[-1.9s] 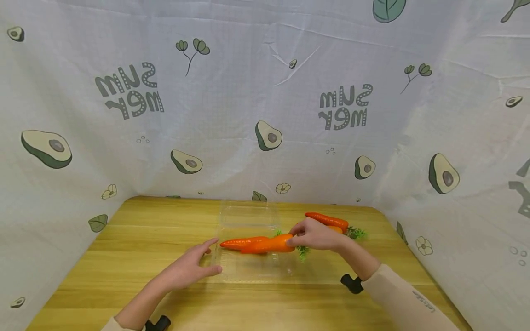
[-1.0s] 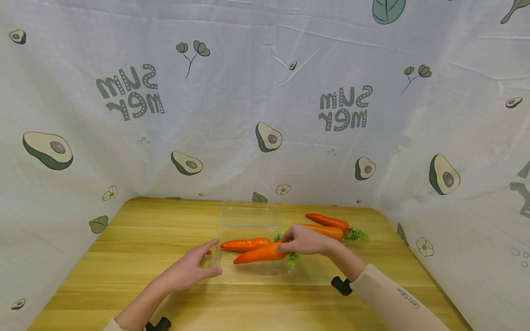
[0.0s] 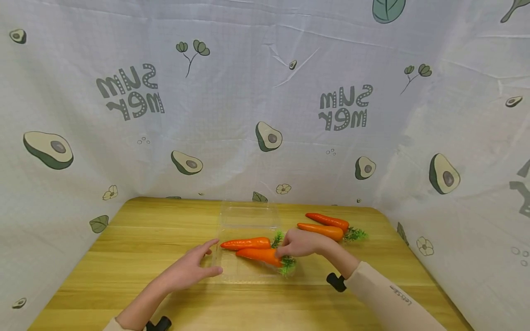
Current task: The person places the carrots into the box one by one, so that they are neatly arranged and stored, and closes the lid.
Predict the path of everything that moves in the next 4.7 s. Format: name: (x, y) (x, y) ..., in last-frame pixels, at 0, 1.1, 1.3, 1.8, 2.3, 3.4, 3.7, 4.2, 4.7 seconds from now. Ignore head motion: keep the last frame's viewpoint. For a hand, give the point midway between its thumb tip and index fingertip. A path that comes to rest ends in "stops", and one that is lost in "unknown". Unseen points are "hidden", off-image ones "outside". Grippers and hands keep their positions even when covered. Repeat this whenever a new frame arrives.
red-orange carrot with green top: (262, 256) (253, 258) (253, 257) (251, 258) (247, 259) stops
right hand: (293, 261) (279, 262) (280, 264) (279, 266) (277, 262) (273, 256) (272, 257) (272, 261) (271, 264)

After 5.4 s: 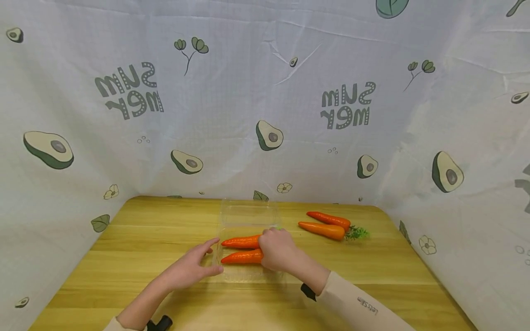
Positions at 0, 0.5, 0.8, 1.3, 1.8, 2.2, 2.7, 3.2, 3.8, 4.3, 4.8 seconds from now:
right hand: (278, 257) (276, 256) (275, 253) (273, 257) (270, 258) (269, 254) (269, 247) (282, 239) (296, 232) (307, 226) (319, 223)

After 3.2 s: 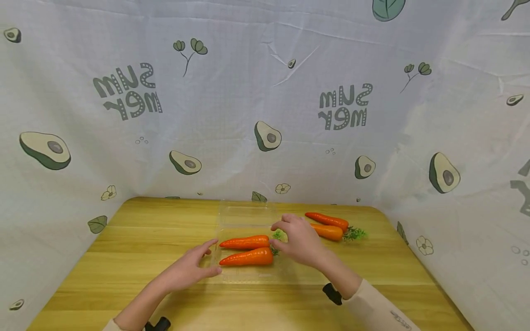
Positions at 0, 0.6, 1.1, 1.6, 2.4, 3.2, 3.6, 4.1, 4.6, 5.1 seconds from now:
right hand: (280, 240) (294, 233) (305, 227) (318, 223) (332, 222) (342, 224) (344, 226) (347, 229) (347, 230) (348, 234)

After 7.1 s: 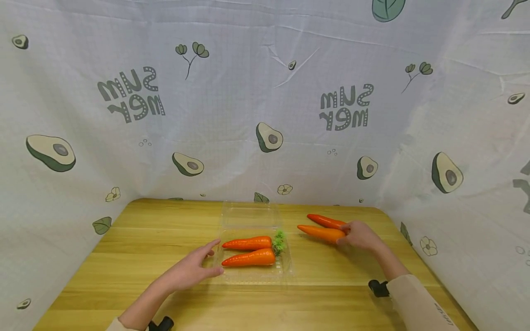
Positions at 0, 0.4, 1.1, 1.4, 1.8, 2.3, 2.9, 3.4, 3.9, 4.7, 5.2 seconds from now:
light orange carrot with green top: (324, 234) (323, 232) (320, 228) (317, 226) (313, 227) (306, 229) (296, 235) (286, 239) (280, 244) (268, 260) (262, 265)
right hand: (349, 239) (348, 238) (344, 233) (341, 231) (337, 233) (332, 236) (322, 239) (313, 243) (308, 246) (301, 263) (296, 265)

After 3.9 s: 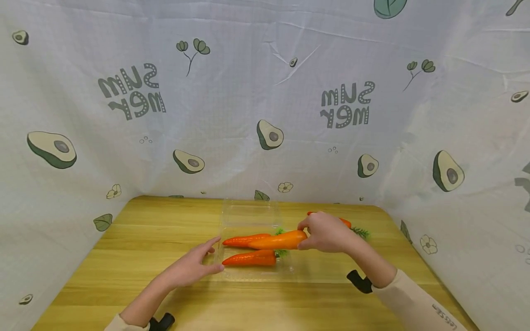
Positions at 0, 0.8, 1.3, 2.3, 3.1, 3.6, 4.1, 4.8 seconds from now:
light orange carrot with green top: (280, 242) (268, 257) (262, 263) (253, 266) stops
right hand: (308, 244) (301, 261) (297, 263) (287, 267) (281, 265) stops

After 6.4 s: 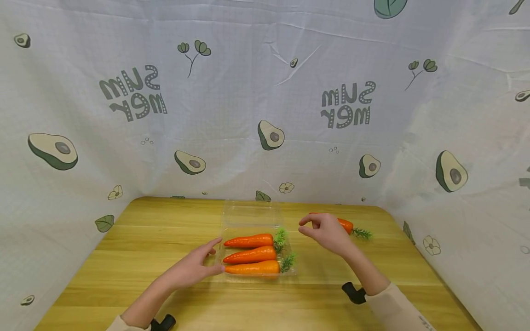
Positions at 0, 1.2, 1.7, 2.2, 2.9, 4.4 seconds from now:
right hand: (309, 231) (335, 219) (341, 219) (347, 221) (353, 223) (359, 229)

